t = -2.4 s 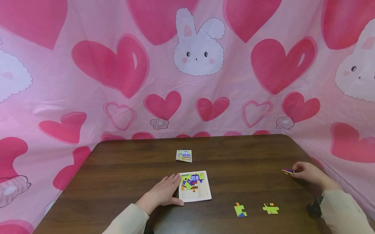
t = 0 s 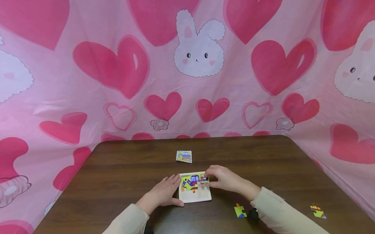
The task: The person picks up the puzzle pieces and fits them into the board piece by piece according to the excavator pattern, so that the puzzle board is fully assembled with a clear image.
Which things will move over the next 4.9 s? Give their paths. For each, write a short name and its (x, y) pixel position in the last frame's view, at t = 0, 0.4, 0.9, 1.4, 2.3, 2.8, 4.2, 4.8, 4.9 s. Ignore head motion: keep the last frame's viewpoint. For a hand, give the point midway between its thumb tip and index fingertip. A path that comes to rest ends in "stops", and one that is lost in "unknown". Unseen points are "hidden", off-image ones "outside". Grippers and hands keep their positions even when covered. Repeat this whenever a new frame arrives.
right hand: (205, 185) (203, 190) (201, 190) (202, 191) (201, 189) (201, 189) (243, 214) stops

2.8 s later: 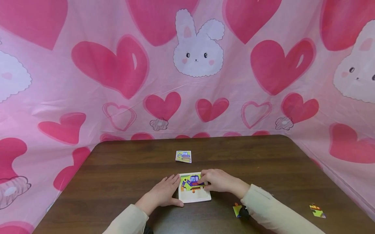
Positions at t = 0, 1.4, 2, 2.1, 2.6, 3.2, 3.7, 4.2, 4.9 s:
green puzzle piece with blue corner and orange tab: (237, 210) (239, 211) (238, 210) (236, 208) (224, 200) (196, 196) (186, 194) stops
right hand: (200, 189) (243, 214) (242, 213) (241, 212) (227, 204) (198, 199) (189, 199) stops

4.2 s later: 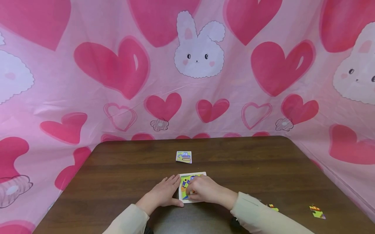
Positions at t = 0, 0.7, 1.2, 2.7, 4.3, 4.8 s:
green puzzle piece with two side tabs: (274, 208) (274, 208) (274, 208) (274, 208) (271, 210) (261, 200)
right hand: (188, 199) (187, 200) (187, 201) (241, 185) (276, 214) (265, 203)

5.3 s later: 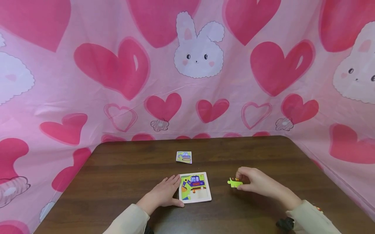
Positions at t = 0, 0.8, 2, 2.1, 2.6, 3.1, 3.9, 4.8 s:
green puzzle piece with two side tabs: (235, 183) (203, 185) (193, 194) stops
right hand: (239, 188) (205, 190) (195, 200) (195, 200) (195, 201) (198, 197) (232, 181) (282, 183)

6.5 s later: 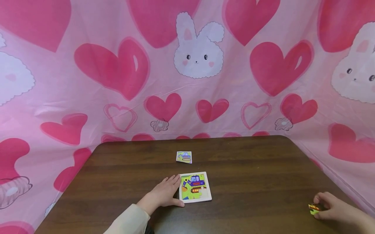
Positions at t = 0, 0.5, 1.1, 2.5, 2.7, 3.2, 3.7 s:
green puzzle piece with orange track pattern: (314, 209) (314, 208) (296, 182) (209, 186) (205, 191) (203, 192) (202, 194)
right hand: (321, 212) (323, 213) (301, 188) (211, 190) (207, 194) (204, 198) (203, 199)

